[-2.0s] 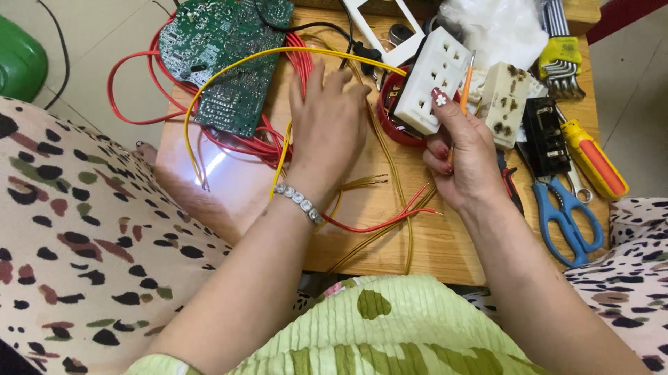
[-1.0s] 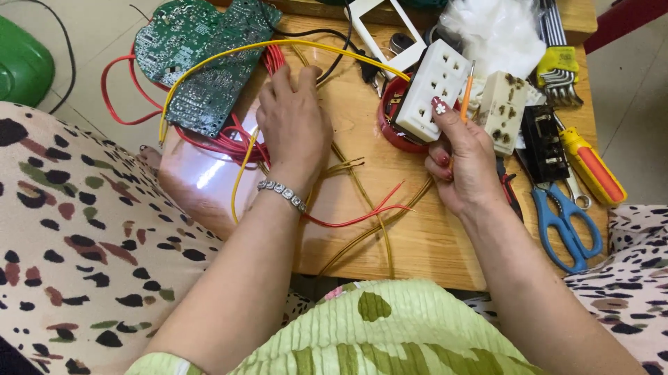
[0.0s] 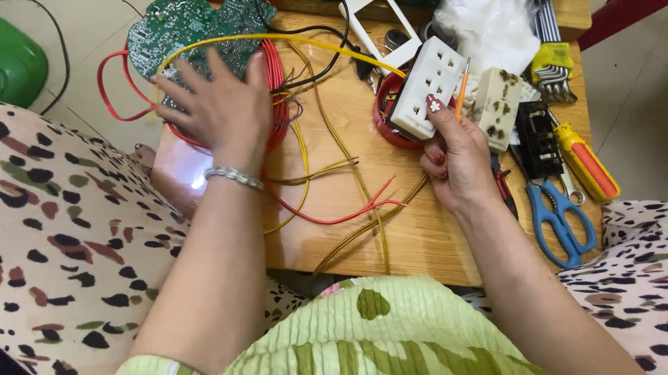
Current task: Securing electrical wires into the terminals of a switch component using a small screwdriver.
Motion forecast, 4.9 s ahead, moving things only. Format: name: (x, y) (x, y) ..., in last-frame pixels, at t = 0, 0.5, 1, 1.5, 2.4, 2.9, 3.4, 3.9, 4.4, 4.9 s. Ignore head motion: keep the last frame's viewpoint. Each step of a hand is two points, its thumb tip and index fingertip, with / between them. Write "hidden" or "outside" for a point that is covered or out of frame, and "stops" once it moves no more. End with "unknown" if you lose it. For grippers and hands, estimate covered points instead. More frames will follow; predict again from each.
round green circuit board: (169, 37) (169, 37) (169, 37) (184, 39) outside (294, 67) (303, 58) (304, 50) (302, 38) (277, 47)
rectangular green circuit board: (230, 52) (222, 52) (308, 49) (296, 65) (296, 65) (296, 65) (296, 65) (344, 75) (306, 72) (274, 115)
yellow twin cable: (256, 36) (250, 32) (279, 15) outside outside outside outside outside outside outside
left hand: (253, 54)/(208, 49) (238, 88)/(185, 55) (327, 83)/(270, 58) (233, 92)/(209, 59) (185, 5)/(183, 6) (231, 49)/(246, 58) (353, 154)/(321, 47) (365, 87)/(331, 26) (289, 70)/(324, 50) (356, 71)/(355, 54)

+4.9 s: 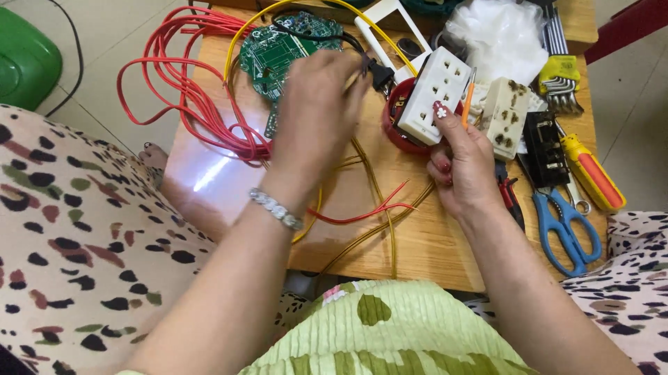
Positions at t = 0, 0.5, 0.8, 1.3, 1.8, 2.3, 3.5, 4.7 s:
white three-outlet socket block: (434, 95) (429, 95) (420, 94) (407, 95) (366, 79) (372, 88) (385, 90) (384, 90)
small orange screwdriver: (468, 103) (462, 104) (452, 104) (434, 107) (420, 99) (405, 107) (415, 117) (417, 123)
yellow twin cable: (282, 3) (277, 2) outside outside outside (225, 2) outside (219, 1)
left hand: (365, 80)/(366, 64) (357, 81)/(342, 65) (371, 89)/(381, 95) (392, 77)/(403, 93) (348, 70)/(366, 73) (350, 77)/(371, 83) (375, 89)/(368, 81) (376, 87)/(369, 82)
right hand: (444, 114)/(440, 123) (437, 116)/(435, 125) (424, 113)/(427, 124) (407, 114)/(410, 109) (431, 124)/(412, 103) (420, 126)/(411, 107) (423, 129)/(410, 126) (430, 132)/(415, 111)

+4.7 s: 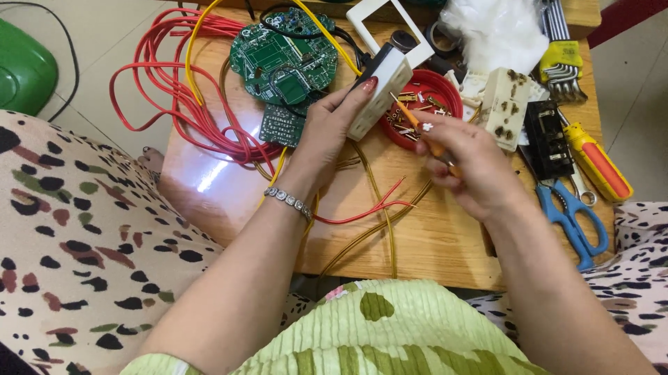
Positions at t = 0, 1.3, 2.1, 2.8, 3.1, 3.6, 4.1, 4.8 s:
left hand: (372, 86)/(365, 82) (386, 91)/(374, 82) (386, 93)/(375, 84) (384, 90)/(372, 83) (386, 90)/(373, 83) (388, 90)/(373, 83) (386, 90)/(372, 84) (378, 86)/(366, 84)
right hand: (427, 129)/(412, 110) (426, 135)/(419, 109) (423, 142)/(418, 121) (423, 142)/(416, 112) (429, 138)/(420, 115) (421, 138)/(420, 111) (424, 135)/(416, 111) (431, 136)/(420, 120)

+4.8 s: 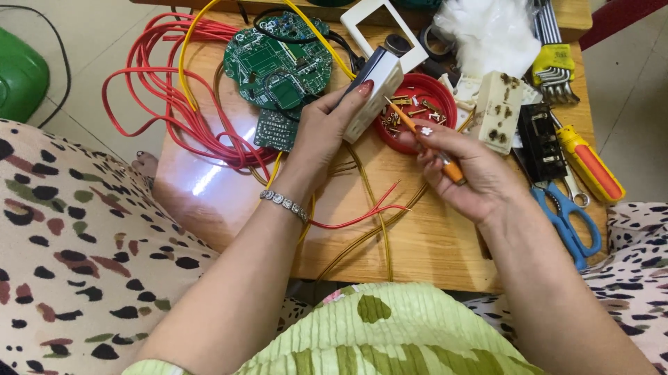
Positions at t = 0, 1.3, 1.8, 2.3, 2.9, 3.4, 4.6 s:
white three-outlet socket block: (373, 93) (371, 91) (374, 93) (373, 91) (375, 91) (371, 90) (358, 98)
small orange screwdriver: (411, 125) (405, 114) (409, 117) (407, 117) (412, 117) (416, 119) (397, 112)
yellow twin cable: (211, 4) (201, 11) (198, 14) (203, 9) (207, 4) outside outside
left hand: (374, 89)/(362, 86) (377, 89)/(363, 83) (380, 91)/(365, 84) (379, 90)/(364, 83) (381, 89)/(366, 82) (375, 85)/(363, 84) (351, 89)/(343, 88)
right hand: (427, 138)/(416, 122) (421, 133)/(413, 110) (425, 130)/(422, 115) (425, 133)/(414, 122) (433, 133)/(420, 112) (420, 137)/(417, 110) (413, 136)/(404, 113)

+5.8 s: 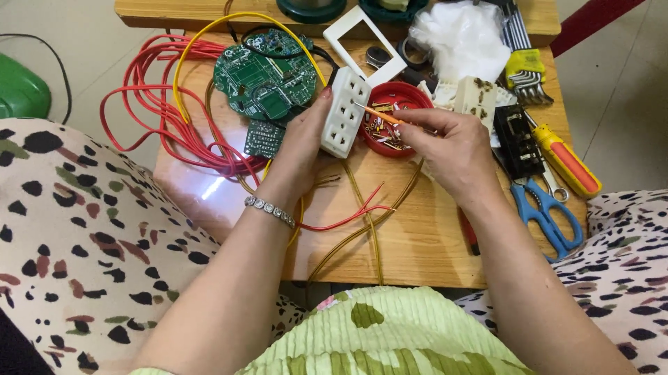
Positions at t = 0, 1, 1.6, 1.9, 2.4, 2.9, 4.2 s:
small orange screwdriver: (387, 118) (395, 126) (391, 122) (396, 125) (393, 125) (391, 127) (399, 128)
left hand: (333, 82)/(344, 104) (346, 93)/(344, 93) (348, 99)/(340, 97) (348, 97)/(341, 98) (350, 99)/(343, 99) stops
right hand: (398, 131)/(401, 114) (412, 136)/(406, 143) (407, 134)/(408, 124) (402, 137)/(407, 122) (412, 133)/(405, 122) (409, 142)/(403, 139) (408, 143)/(410, 126)

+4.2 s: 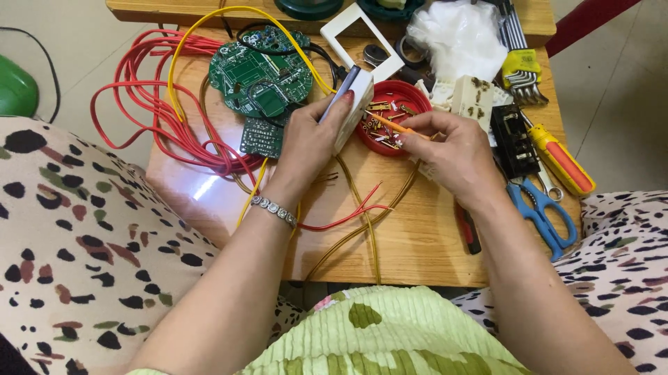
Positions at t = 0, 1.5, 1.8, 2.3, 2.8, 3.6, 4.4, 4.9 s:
white three-outlet socket block: (352, 106) (352, 108) (352, 107) (357, 97) (346, 91) (359, 94) (361, 90) (362, 88)
small orange screwdriver: (397, 127) (392, 125) (398, 130) (407, 121) (404, 130) stops
yellow twin cable: (232, 8) (232, 8) (232, 8) (221, 7) (226, 8) (224, 9) (214, 13) (208, 15)
left hand: (352, 97)/(344, 95) (350, 99)/(343, 96) (350, 98)/(343, 96) (359, 96)/(351, 87) (336, 83)/(339, 80) (363, 105)/(358, 76) (363, 99)/(359, 77) (363, 99)/(356, 74)

